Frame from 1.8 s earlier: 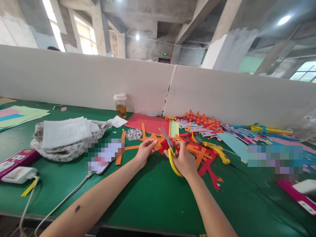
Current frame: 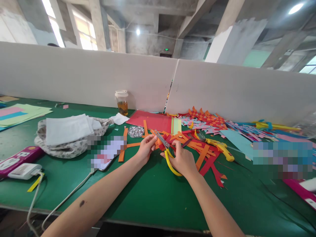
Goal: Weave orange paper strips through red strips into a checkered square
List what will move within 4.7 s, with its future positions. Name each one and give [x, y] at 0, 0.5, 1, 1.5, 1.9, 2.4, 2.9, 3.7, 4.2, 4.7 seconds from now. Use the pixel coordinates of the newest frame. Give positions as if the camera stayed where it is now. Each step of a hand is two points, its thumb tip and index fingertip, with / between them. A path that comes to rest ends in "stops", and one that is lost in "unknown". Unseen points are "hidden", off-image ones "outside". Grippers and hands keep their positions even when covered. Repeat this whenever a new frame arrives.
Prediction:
yellow-handled scissors: [167, 151] [168, 151] [168, 150] [169, 151] [169, 151] [188, 143] [195, 148] stops
folded orange paper strip: [157, 141] [158, 141] [158, 140] [159, 141] [162, 143] [164, 144] [166, 149] [170, 147] [172, 149] [169, 143]
left hand: [158, 137]/[156, 138] [157, 137]/[156, 138] [157, 137]/[157, 138] [157, 137]/[157, 139] [161, 140]/[161, 141] [162, 140]/[160, 142] [168, 146]/[164, 146] [171, 154]/[169, 146] [172, 155]/[171, 152] [169, 148]/[166, 148]
right hand: [166, 152]/[172, 145] [166, 151]/[172, 145] [166, 151]/[173, 146] [166, 152]/[174, 146] [167, 152]/[174, 144] [187, 146]/[195, 142] [168, 149]/[168, 152] [171, 145]/[171, 147] [174, 143]/[176, 147] [173, 146]/[173, 144]

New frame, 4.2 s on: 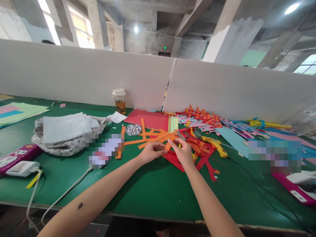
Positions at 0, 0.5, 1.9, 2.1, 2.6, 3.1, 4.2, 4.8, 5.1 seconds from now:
folded orange paper strip: [168, 145] [165, 140] [165, 138] [165, 139] [164, 139] [164, 145] stops
left hand: [167, 152]/[167, 149] [165, 145]/[163, 145] [164, 145]/[163, 141] [165, 146]/[166, 141] [163, 142]/[164, 138] [164, 149]/[166, 137] [166, 150]/[167, 139] stops
right hand: [170, 140]/[172, 144] [169, 143]/[169, 141] [170, 143]/[172, 137] [170, 142]/[172, 137] [169, 143]/[170, 144] [166, 147]/[167, 146] [168, 143]/[169, 146] stops

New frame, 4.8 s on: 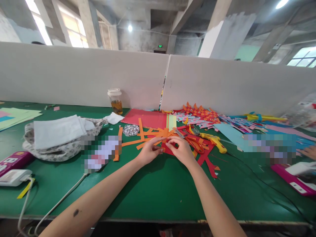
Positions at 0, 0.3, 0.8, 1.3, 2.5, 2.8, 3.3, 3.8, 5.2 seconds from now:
left hand: [165, 150]/[166, 138] [165, 150]/[166, 139] [163, 147]/[166, 139] [163, 149]/[166, 140] [164, 150]/[168, 139] [166, 151]/[167, 137] [165, 146]/[163, 140] [167, 149]/[164, 145] [164, 143]/[161, 145]
right hand: [167, 142]/[168, 145] [167, 143]/[169, 145] [168, 141]/[169, 144] [170, 139]/[171, 138] [169, 142]/[170, 140] [167, 141]/[173, 141] [166, 142]/[174, 143] [168, 141]/[176, 142] [166, 142]/[170, 143]

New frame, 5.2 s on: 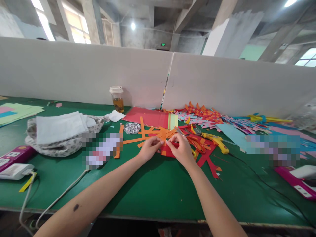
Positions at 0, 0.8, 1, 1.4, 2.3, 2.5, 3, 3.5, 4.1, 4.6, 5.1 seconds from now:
folded orange paper strip: [164, 144] [165, 142] [164, 142] [165, 142] [162, 140] [163, 139] [163, 140] [162, 139] [165, 138] stops
left hand: [165, 141]/[162, 143] [166, 145]/[165, 142] [165, 145]/[166, 141] [166, 145]/[167, 139] [165, 143]/[165, 136] [165, 147]/[164, 135] stops
right hand: [168, 141]/[172, 142] [170, 141]/[173, 139] [171, 142]/[173, 140] [172, 140]/[173, 138] [168, 143]/[169, 139] [167, 143]/[169, 139] [169, 142]/[172, 138] [182, 145]/[181, 137] [171, 138]/[175, 131] [166, 142]/[168, 143] [166, 142]/[169, 143]

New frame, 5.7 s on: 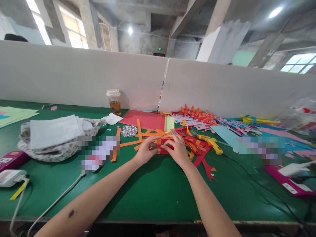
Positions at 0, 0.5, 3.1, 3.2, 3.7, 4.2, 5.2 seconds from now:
right hand: [162, 146]/[164, 147] [166, 142]/[167, 140] [177, 158]/[171, 163] [171, 141]/[168, 144] [165, 138]/[163, 132] [165, 138]/[164, 129] [163, 139]/[167, 128]

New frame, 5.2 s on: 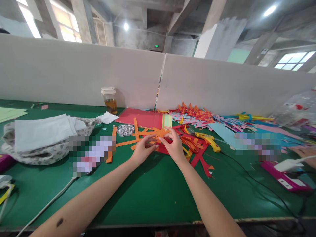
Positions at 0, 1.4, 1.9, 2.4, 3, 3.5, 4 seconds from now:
left hand: [158, 146]/[156, 136] [160, 145]/[160, 147] [156, 141]/[157, 143] [157, 142]/[155, 142] [156, 141]/[155, 142] [157, 142]/[156, 143] [160, 148]/[156, 140]
right hand: [160, 137]/[164, 126] [161, 137]/[161, 129] [160, 139]/[158, 135] [160, 138]/[159, 133] [160, 141]/[158, 133] [157, 142]/[159, 141] [160, 137]/[163, 140]

